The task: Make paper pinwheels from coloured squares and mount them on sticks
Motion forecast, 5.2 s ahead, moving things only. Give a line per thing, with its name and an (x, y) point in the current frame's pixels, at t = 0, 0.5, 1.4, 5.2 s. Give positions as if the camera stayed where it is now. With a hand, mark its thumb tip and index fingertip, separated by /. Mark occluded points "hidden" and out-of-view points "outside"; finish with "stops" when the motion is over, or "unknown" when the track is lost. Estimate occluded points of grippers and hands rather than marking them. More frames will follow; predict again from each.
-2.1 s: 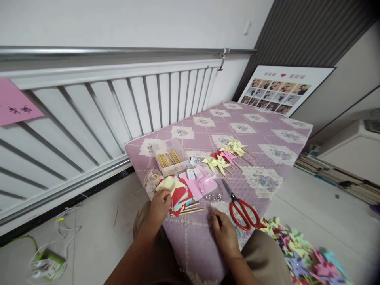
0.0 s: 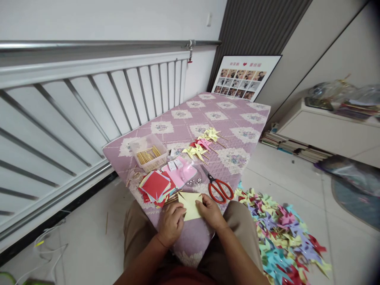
yellow paper square: (191, 206) (193, 202) (194, 207) (189, 197)
left hand: (178, 216)/(186, 210) (178, 207)/(180, 200) (198, 207)/(198, 201) (184, 195)/(188, 192)

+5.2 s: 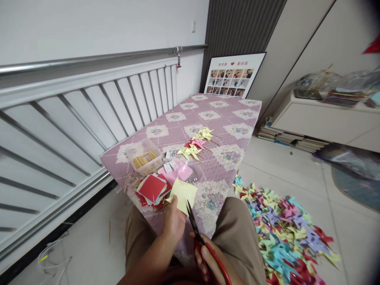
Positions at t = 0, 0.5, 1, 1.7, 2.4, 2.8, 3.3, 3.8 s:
yellow paper square: (183, 196) (185, 196) (184, 196) (184, 197) (184, 197) (177, 194) (189, 202) (193, 212)
red-handled scissors: hidden (205, 243) (205, 243) (205, 243) (205, 243) (209, 242) (209, 220) (210, 223)
left hand: (177, 194)/(182, 191) (183, 197)/(184, 196) (184, 197)/(183, 198) (183, 198)/(183, 195) (183, 198)/(183, 195) (175, 194)/(175, 192) (187, 204)/(193, 203) (184, 221)/(189, 213)

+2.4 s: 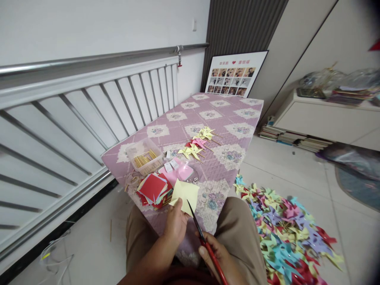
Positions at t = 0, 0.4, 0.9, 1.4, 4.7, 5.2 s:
yellow paper square: (185, 196) (178, 194) (189, 201) (193, 212) (175, 197) (175, 197)
red-handled scissors: (205, 243) (210, 242) (209, 219) (210, 223) hidden (196, 241)
left hand: (183, 198)/(183, 195) (175, 193)/(176, 191) (188, 204)/(194, 203) (184, 221)/(189, 213) (169, 196)/(172, 191) (169, 196)/(170, 192)
right hand: (198, 247)/(192, 234) (206, 249)/(200, 232) (200, 214)/(201, 205) (198, 219)/(199, 212) unknown

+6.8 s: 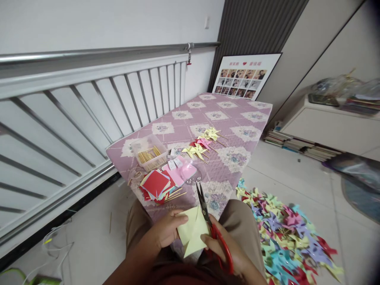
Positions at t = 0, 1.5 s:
yellow paper square: (194, 230) (178, 195)
red-handled scissors: (210, 226) (199, 239)
left hand: (188, 218)/(190, 215) (171, 191)/(174, 188)
right hand: (201, 232)/(197, 215) (201, 246)/(190, 236)

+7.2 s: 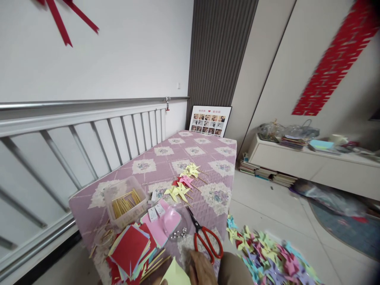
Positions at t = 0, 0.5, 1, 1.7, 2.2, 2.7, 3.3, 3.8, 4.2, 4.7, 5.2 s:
yellow paper square: hidden hidden outside outside outside outside (168, 279) (169, 284) outside outside (175, 281)
right hand: (193, 265)/(189, 251) (192, 265)/(188, 251) (196, 259)/(197, 244) (199, 260)/(196, 251) (198, 260)/(197, 251) (198, 260)/(196, 252) (194, 261)/(196, 247) (196, 268)/(194, 255) outside/(176, 281) (180, 280)/(183, 284) (181, 277)/(183, 277)

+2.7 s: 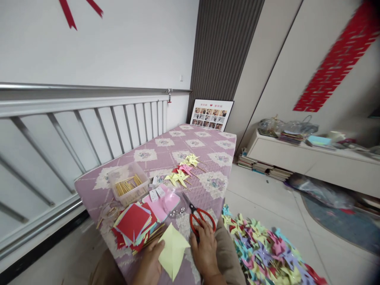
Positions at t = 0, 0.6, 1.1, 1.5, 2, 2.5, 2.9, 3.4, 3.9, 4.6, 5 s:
yellow paper square: (173, 249) (169, 245) (169, 249) (170, 258) (173, 251) (174, 245) (172, 234) (167, 236) (168, 238) (167, 240) (167, 243)
left hand: (164, 238)/(167, 234) (159, 237)/(164, 229) (160, 238)/(164, 230) (163, 245)/(167, 244) (163, 244)/(168, 237) (159, 239)/(169, 234) (166, 247)/(169, 239) (162, 240)/(166, 233) (161, 240)/(164, 235) (147, 232)/(163, 229) (148, 233)/(165, 230)
right hand: (194, 233)/(194, 227) (191, 233)/(193, 223) (193, 237)/(191, 228) (177, 247)/(175, 245) (179, 245)/(181, 249) (180, 242)/(181, 243) (175, 238)/(176, 235) (172, 239)/(173, 238) (173, 241)/(174, 241) (173, 242)/(173, 239) (173, 245)/(173, 243)

